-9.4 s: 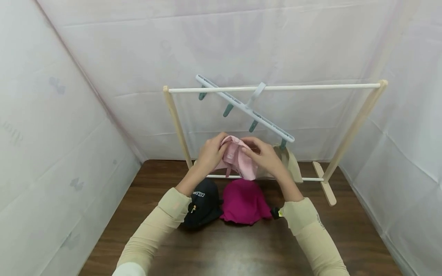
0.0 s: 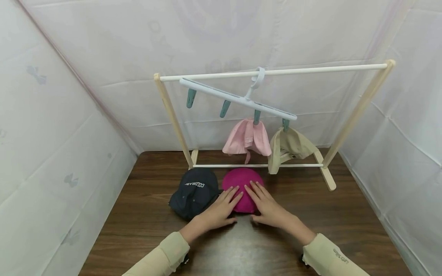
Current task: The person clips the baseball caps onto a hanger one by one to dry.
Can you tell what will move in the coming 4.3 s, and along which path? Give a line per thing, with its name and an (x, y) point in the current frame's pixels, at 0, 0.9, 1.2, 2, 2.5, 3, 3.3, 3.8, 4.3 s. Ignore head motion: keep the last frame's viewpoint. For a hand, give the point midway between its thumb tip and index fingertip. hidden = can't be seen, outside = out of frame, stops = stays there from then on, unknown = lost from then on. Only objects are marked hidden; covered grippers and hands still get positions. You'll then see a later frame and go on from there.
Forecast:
left hand: (235, 207) (236, 195) (238, 195) (230, 195) (230, 192) (230, 187) (227, 180) (224, 175) (224, 173)
right hand: (243, 202) (243, 200) (245, 196) (250, 192) (250, 189) (251, 183) (250, 178) (249, 176) (245, 178)

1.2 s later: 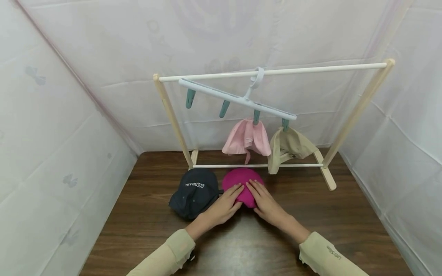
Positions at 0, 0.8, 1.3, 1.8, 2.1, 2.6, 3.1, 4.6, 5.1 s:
magenta baseball cap: (243, 186) (242, 186) (243, 184) (244, 187) (246, 186) (245, 185) (243, 186) (233, 178) (232, 177)
left hand: (238, 195) (230, 195) (230, 192) (230, 188) (227, 180) (223, 175) (224, 173) (214, 161) (220, 161)
right hand: (245, 197) (250, 192) (250, 189) (251, 183) (250, 178) (248, 176) (245, 178) (235, 164) (232, 163)

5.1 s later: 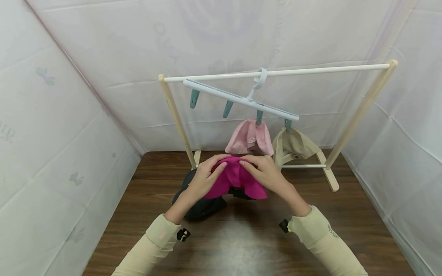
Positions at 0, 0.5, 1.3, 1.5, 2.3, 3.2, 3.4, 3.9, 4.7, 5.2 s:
magenta baseball cap: (235, 176) (229, 173) (230, 175) (227, 175) (219, 171) (215, 167) (213, 168) (210, 169) (206, 160) (208, 156)
left hand: (223, 161) (216, 156) (219, 161) (216, 159) (208, 154) (203, 149) (202, 150) (202, 151) (201, 138) (204, 130)
right hand: (234, 162) (232, 162) (229, 160) (227, 160) (225, 157) (221, 153) (219, 151) (214, 150) (211, 139) (217, 136)

